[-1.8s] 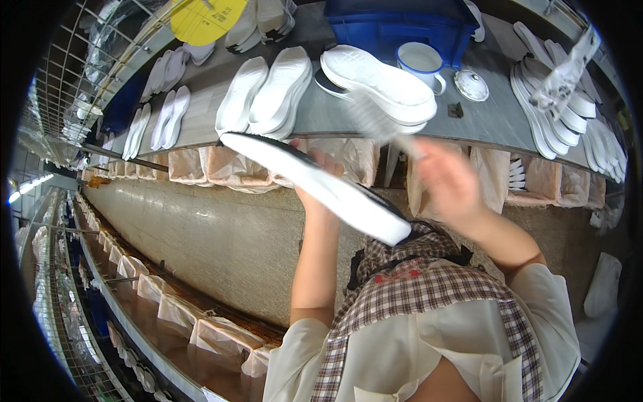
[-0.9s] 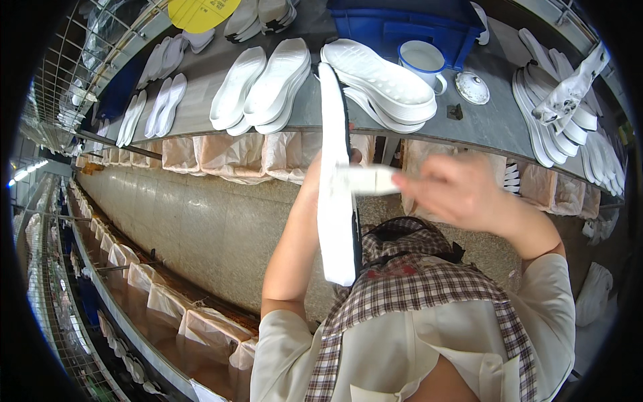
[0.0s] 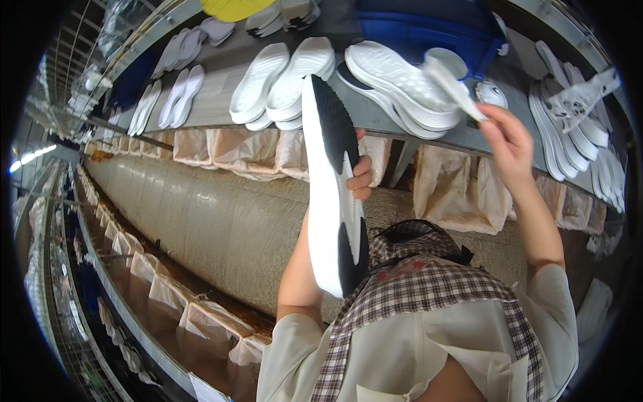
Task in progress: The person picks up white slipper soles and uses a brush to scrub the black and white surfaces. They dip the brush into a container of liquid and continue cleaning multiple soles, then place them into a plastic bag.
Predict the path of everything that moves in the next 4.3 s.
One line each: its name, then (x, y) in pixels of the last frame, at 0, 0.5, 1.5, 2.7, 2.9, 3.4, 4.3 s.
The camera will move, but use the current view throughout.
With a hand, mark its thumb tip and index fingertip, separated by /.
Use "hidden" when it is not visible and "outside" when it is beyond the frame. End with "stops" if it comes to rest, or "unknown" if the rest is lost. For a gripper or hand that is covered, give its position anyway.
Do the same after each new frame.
white scrubbing brush: (457, 91) (501, 122) (479, 119) stops
white sole with black tread: (334, 186) (324, 173) (352, 133) (335, 172) (404, 157) (537, 224) (604, 272)
left hand: (325, 143)/(359, 128) (314, 133)/(345, 109) (284, 135)/(296, 111) (229, 174)/(251, 145) (254, 170)/(268, 153) (416, 210)/(419, 188) (575, 210)/(574, 198)
right hand: (483, 124)/(477, 109) (509, 141)/(506, 133) (401, 189)/(393, 167) (368, 197)/(334, 213) (418, 206)/(376, 218) (517, 269)/(503, 282) (587, 299)/(585, 286)

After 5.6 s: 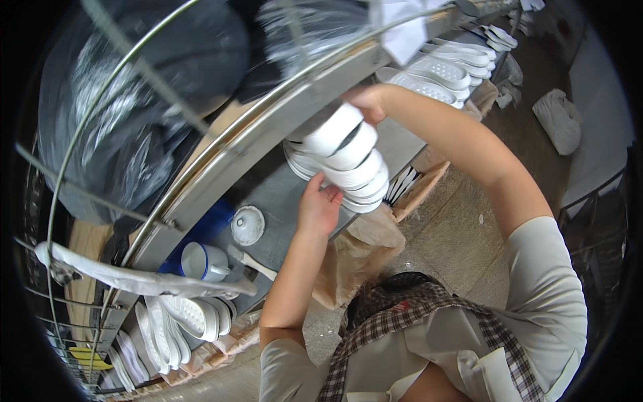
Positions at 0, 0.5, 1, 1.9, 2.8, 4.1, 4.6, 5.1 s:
white sole with black tread: (327, 126) (347, 112) (512, 172) (405, 166) (373, 186) hidden hidden hidden
stack of white soles: (347, 169) (367, 169) (483, 186) (396, 160) (366, 179) (392, 169) stops
left hand: (315, 172)/(326, 170) (330, 163)/(332, 163) (474, 185)/(451, 169) (389, 160)/(376, 150) (376, 172)/(366, 157) (432, 221)/(432, 208) (494, 148)/(500, 132) (385, 35)/(374, 38)
right hand: (317, 98)/(311, 121) (362, 89)/(336, 122) (517, 181)/(502, 176) (406, 173)/(409, 172) (411, 191)/(412, 187) (457, 285)/(459, 285) (474, 299)/(472, 288) (508, 237)/(509, 237)

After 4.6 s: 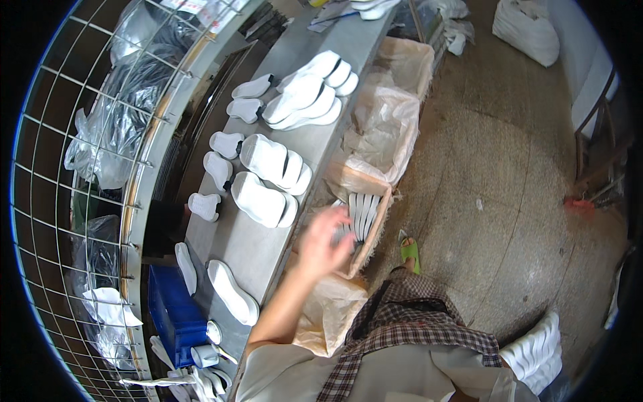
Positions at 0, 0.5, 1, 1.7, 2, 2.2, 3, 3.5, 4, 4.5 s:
white sole with black tread: (245, 109) (245, 109) (244, 113) (243, 91) (254, 66) (286, 21) (471, 43) (464, 42) (458, 42) (459, 38)
white sole with black tread: (252, 87) (252, 87) (252, 87) (261, 84) (268, 57) (311, 12) (501, 56) (490, 57) (486, 56) (483, 50)
left hand: (349, 232)/(344, 212) (246, 112)/(244, 117) (247, 125)/(250, 131) (253, 91)/(255, 94) (258, 70)/(260, 71) (283, 42)/(288, 43) (458, 34)/(453, 46) (450, 41)/(454, 52) (444, 42)/(448, 52) (446, 34)/(448, 43)
right hand: (454, 335)/(455, 319) (487, 254)/(491, 250) (479, 255)/(483, 254) (482, 247)/(485, 246) (481, 220)/(485, 216) (452, 128)/(453, 119) (515, 47)/(474, 39) (505, 47)/(465, 51) (503, 47)/(461, 54) (500, 32)/(459, 42)

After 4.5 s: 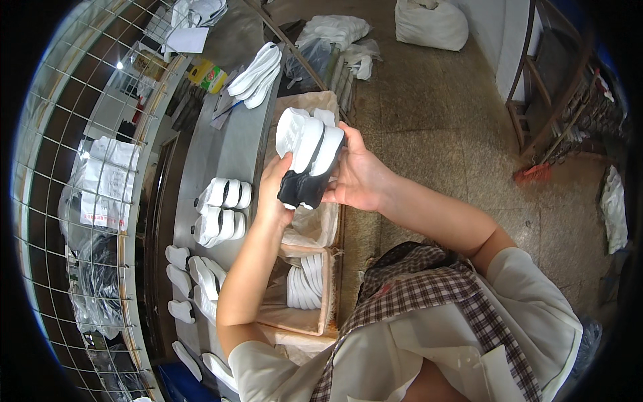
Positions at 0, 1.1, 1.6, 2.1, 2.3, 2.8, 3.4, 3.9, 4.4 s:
white sole with black tread: (298, 153) (284, 158) (278, 168) (277, 177) (295, 182) (312, 208) (304, 203) (293, 211) (290, 211)
white sole with black tread: (325, 156) (318, 144) (313, 153) (315, 151) (328, 150) (334, 187) (321, 181) (311, 190) (301, 188)
left hand: (286, 154)/(298, 152) (300, 169)/(296, 140) (302, 176)/(323, 153) (303, 188)/(298, 158) (307, 191)/(288, 159) (312, 181)/(330, 168) (312, 186)/(325, 169) (305, 185)/(320, 171) (305, 190)/(311, 177)
right hand: (342, 120)/(307, 147) (341, 185)/(324, 140) (342, 207)/(327, 149) (335, 227)/(325, 162) (339, 228)/(332, 162) (362, 177)/(336, 167) (358, 183)/(340, 175) (341, 184)/(326, 181) (344, 211)/(331, 190)

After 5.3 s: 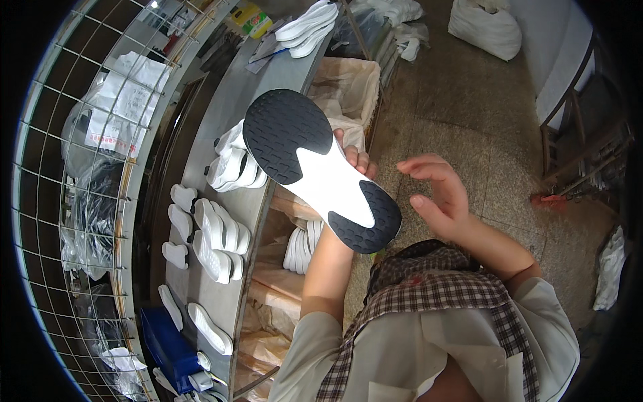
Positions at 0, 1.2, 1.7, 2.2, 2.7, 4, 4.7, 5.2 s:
white sole with black tread: hidden (284, 182) (223, 169) (223, 165) (227, 159) stops
white sole with black tread: (320, 173) (397, 99) (281, 103) (232, 133) (224, 135) stops
pair of white soles with black tread: (182, 209) (182, 209) (182, 209) (182, 209) (189, 201) (163, 216) (299, 337) (299, 333)
left hand: (317, 159)/(341, 131) (286, 160)/(298, 145) (214, 175)/(224, 167) (208, 175)/(219, 187) (190, 204)/(177, 196) (172, 253)/(176, 241) (284, 367)/(286, 329) (284, 338)/(292, 328)
right hand: (412, 200)/(412, 176) (468, 133)/(433, 117) (332, 82)/(307, 98) (243, 106)/(252, 116) (272, 97)/(273, 101) (339, 249)/(336, 233) (327, 378)/(319, 330) (320, 333)/(297, 334)

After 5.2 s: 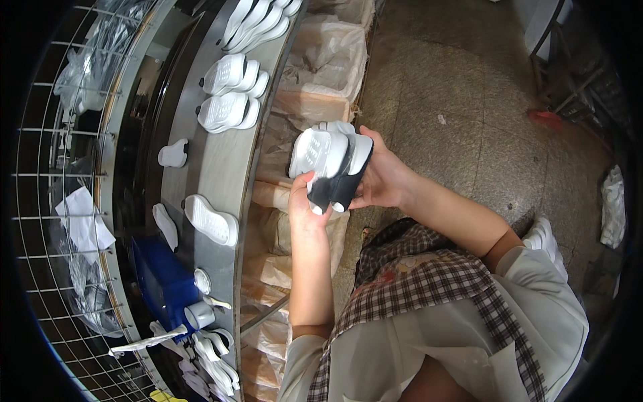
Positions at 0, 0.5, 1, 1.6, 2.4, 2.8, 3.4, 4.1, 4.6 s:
pair of white soles with black tread: (330, 164) (329, 169) (334, 163) (321, 158) (299, 148) (315, 150) (318, 175) (324, 161) (320, 167)
left hand: (310, 174)/(319, 164) (309, 169)/(323, 153) (316, 169)/(332, 151) (301, 168)/(319, 148) (302, 173)/(300, 145) (313, 182)/(299, 149) (311, 162)/(317, 135) (317, 162)/(300, 137) (326, 184)/(293, 148)
right hand: (363, 126)/(330, 152) (359, 133)/(336, 156) (358, 122)/(331, 149) (352, 159)/(330, 117) (359, 203)/(333, 134) (367, 206)/(342, 137) (377, 147)/(335, 130) (367, 164)/(346, 134) (374, 191)/(355, 156)

